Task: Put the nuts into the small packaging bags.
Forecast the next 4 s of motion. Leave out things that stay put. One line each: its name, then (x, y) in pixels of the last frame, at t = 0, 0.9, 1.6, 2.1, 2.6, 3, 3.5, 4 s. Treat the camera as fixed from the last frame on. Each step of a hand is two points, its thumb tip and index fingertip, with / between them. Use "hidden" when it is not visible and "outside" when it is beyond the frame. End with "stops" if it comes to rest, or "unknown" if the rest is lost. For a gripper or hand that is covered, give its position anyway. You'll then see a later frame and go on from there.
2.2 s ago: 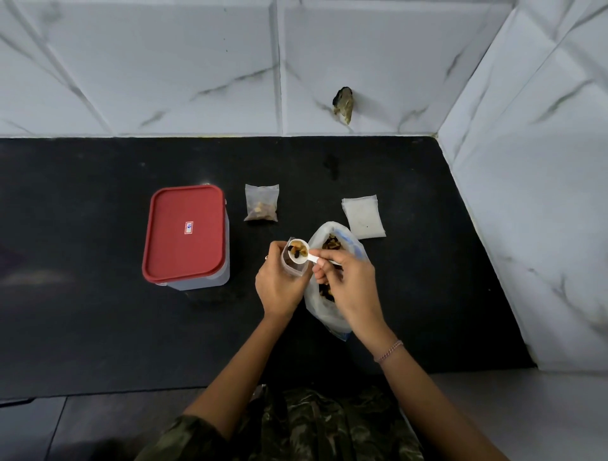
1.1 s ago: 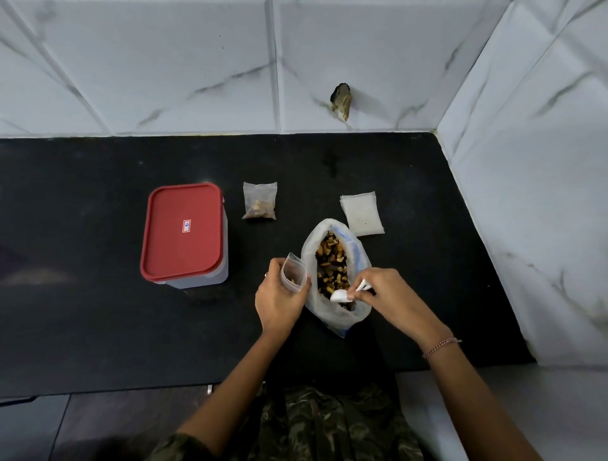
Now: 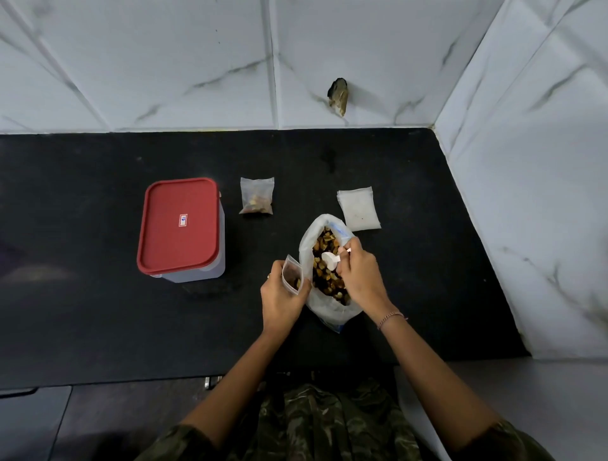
white plastic measuring spoon: (336, 258) (340, 261) (314, 238) (292, 246) (294, 249) (287, 252) (275, 253) (292, 233)
small clear zip bag: (292, 275) (288, 274) (288, 253) (285, 248) (276, 246) (270, 249) (272, 248) (275, 243)
left hand: (310, 277)/(298, 270) (310, 275)/(295, 271) (306, 255)/(287, 246) (305, 250)/(287, 241) (297, 246)/(280, 234) (289, 250)/(272, 238) (285, 257)/(271, 240) (288, 247)/(276, 237)
right hand: (339, 247)/(340, 249) (362, 255)/(355, 257) (338, 230)/(329, 237) (301, 264)/(304, 257) (305, 262)/(306, 251) (295, 266)/(294, 257) (301, 265)/(294, 259) (304, 247)/(307, 243)

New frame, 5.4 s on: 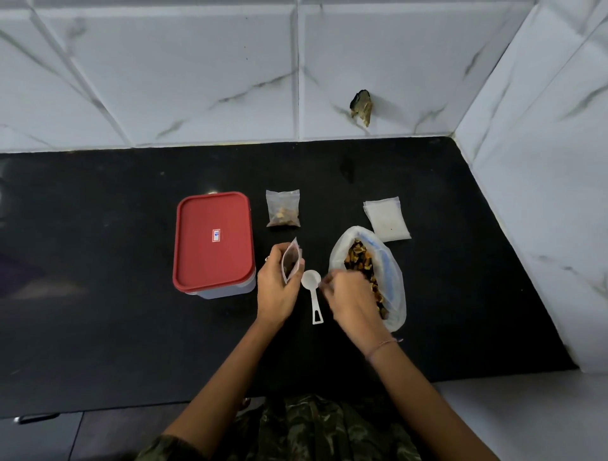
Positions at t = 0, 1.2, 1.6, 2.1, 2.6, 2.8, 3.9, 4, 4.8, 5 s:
small clear zip bag: (291, 261) (335, 239) (341, 231) (339, 225) (315, 221) (312, 220) (289, 209) (289, 209) (284, 204) (290, 212)
left hand: (303, 257)/(299, 247) (316, 227)/(328, 226) (323, 212)/(334, 219) (314, 205)/(329, 217) (287, 198)/(301, 213) (287, 197)/(297, 215) (288, 226)/(274, 203) (293, 229)/(280, 205) (305, 212)/(292, 190) (333, 197)/(323, 178)
right hand: (322, 280)/(324, 277) (344, 220)/(342, 225) (349, 211)/(341, 214) (346, 202)/(334, 208) (313, 222)/(308, 223) (305, 232)/(305, 232) (299, 219)/(301, 212) (300, 215)/(298, 200) (308, 204)/(302, 183) (341, 192)/(339, 173)

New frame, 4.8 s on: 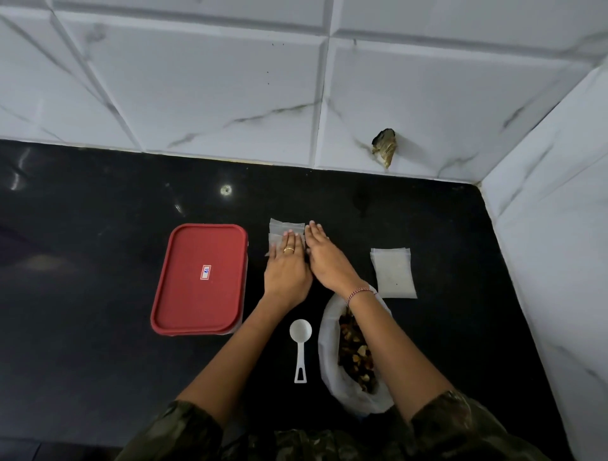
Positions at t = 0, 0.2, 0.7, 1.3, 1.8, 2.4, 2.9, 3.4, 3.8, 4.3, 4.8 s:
small clear zip bag: (393, 273) (393, 273) (393, 273) (395, 268) (395, 247) (334, 269) (324, 280) (317, 290) (306, 301) (294, 316) (266, 326)
left hand: (306, 255)/(296, 228) (339, 245)/(331, 221) (371, 264)/(373, 269) (377, 263)/(375, 263) (385, 220)/(380, 239) (326, 259)/(326, 259) (306, 272)/(308, 267) (334, 328)/(314, 266) (321, 312)/(314, 286) (309, 310)/(304, 303) (300, 328)/(283, 312)
right hand: (311, 247)/(308, 221) (349, 239)/(349, 217) (400, 268)/(413, 258) (405, 257)/(411, 258) (400, 240)/(402, 238) (339, 278)/(337, 265) (339, 280)/(334, 273) (323, 285)/(313, 273) (308, 303)/(309, 286) (301, 312)/(293, 297) (293, 351)/(296, 333)

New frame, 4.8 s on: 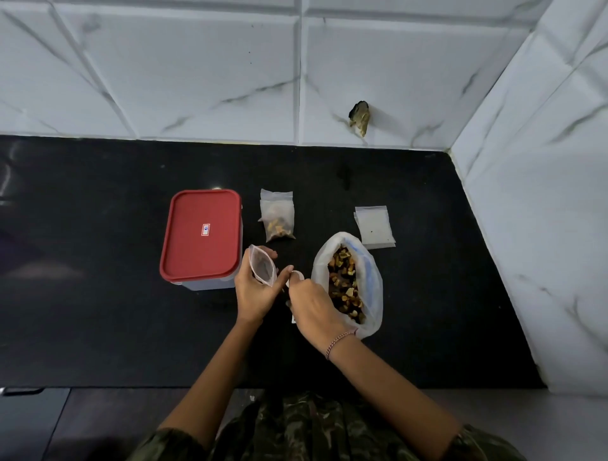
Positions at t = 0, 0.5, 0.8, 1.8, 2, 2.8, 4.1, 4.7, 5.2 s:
white plastic measuring spoon: (295, 293) (291, 282) (336, 268) (358, 291) (357, 290) (343, 289) (337, 257) (323, 251) (318, 248)
small clear zip bag: (262, 266) (263, 278) (277, 287) (319, 318) (318, 319) (321, 319) (309, 264) (310, 259) (308, 255)
left hand: (292, 266)/(276, 255) (289, 274)/(275, 269) (298, 284)/(286, 281) (333, 320)/(317, 314) (336, 323)/(317, 314) (335, 321)/(322, 315) (330, 263)/(311, 247) (332, 258)/(307, 242) (330, 252)/(310, 238)
right hand: (288, 291)/(290, 278) (290, 290)/(291, 273) (338, 275)/(341, 255) (366, 285)/(364, 283) (364, 286)/(363, 280) (350, 294)/(348, 282) (350, 261)/(349, 250) (332, 266)/(328, 249) (332, 271)/(327, 254)

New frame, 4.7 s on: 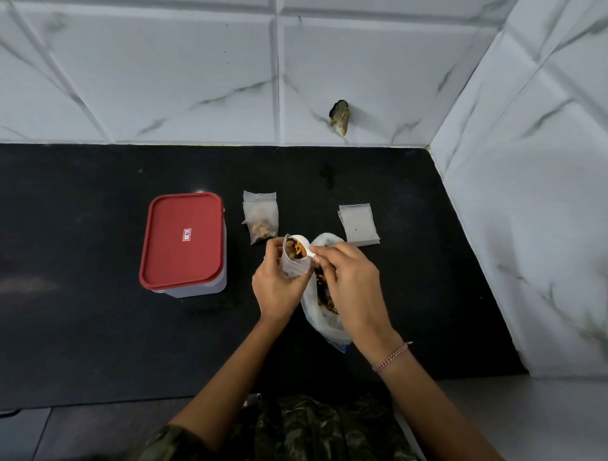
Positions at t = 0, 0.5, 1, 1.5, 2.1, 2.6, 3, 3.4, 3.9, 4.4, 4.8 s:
white plastic measuring spoon: (307, 251) (302, 249) (340, 266) (330, 272) (327, 271) (327, 277) (339, 276) (336, 250) (307, 251) (314, 247) (340, 272)
small clear zip bag: (295, 259) (292, 256) (288, 263) (297, 284) (296, 290) (297, 291) (291, 287) (287, 263) (292, 257) (292, 259) (293, 281)
left hand: (317, 258)/(291, 242) (315, 252)/(293, 239) (308, 261)/(288, 253) (318, 285)/(298, 272) (310, 293)/(299, 280) (310, 295)/(300, 283) (311, 286)/(295, 277) (309, 261)/(288, 252) (311, 256)/(289, 246) (312, 260)/(291, 254) (312, 283)/(296, 271)
right hand: (316, 266)/(312, 249) (317, 271)/(311, 254) (353, 276)/(346, 263) (344, 314)/(335, 292) (336, 285)/(328, 266) (333, 275)/(325, 269) (347, 277)/(343, 272) (347, 255)/(344, 246) (314, 254)/(310, 247) (328, 256)/(324, 245) (343, 278)/(341, 268)

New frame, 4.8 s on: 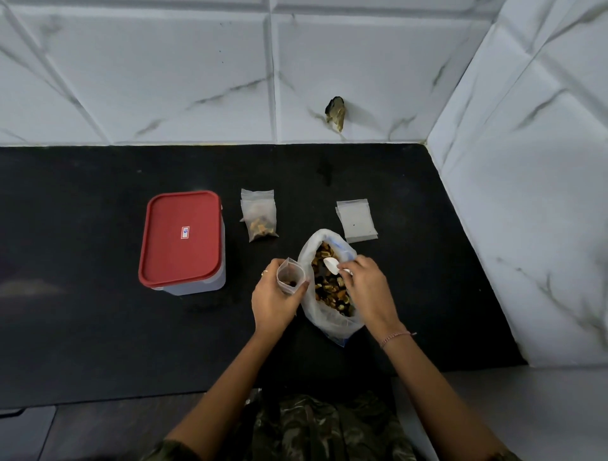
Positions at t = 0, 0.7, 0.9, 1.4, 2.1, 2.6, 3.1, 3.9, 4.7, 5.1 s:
white plastic measuring spoon: (337, 267) (333, 280) (334, 281) (337, 276) (335, 254) (296, 261) (301, 257) (281, 305) stops
small clear zip bag: (291, 277) (292, 285) (290, 285) (288, 284) (282, 270) (284, 264) (281, 261) (248, 267) (253, 269) (268, 266)
left hand: (310, 278)/(294, 266) (314, 290)/(296, 278) (314, 290)/(297, 279) (312, 287)/(296, 277) (302, 270)/(284, 262) (305, 262)/(283, 253) (300, 258)/(283, 252) (264, 264)/(254, 258) (263, 261)/(269, 220) (274, 258)/(289, 217)
right hand: (341, 273)/(339, 263) (335, 273)/(333, 270) (335, 274)/(334, 272) (343, 272)/(340, 272) (344, 256)/(339, 253) (306, 267)/(301, 264) (312, 288)/(312, 271) (288, 310)/(288, 313) (277, 241)/(275, 231) (269, 243)/(266, 248)

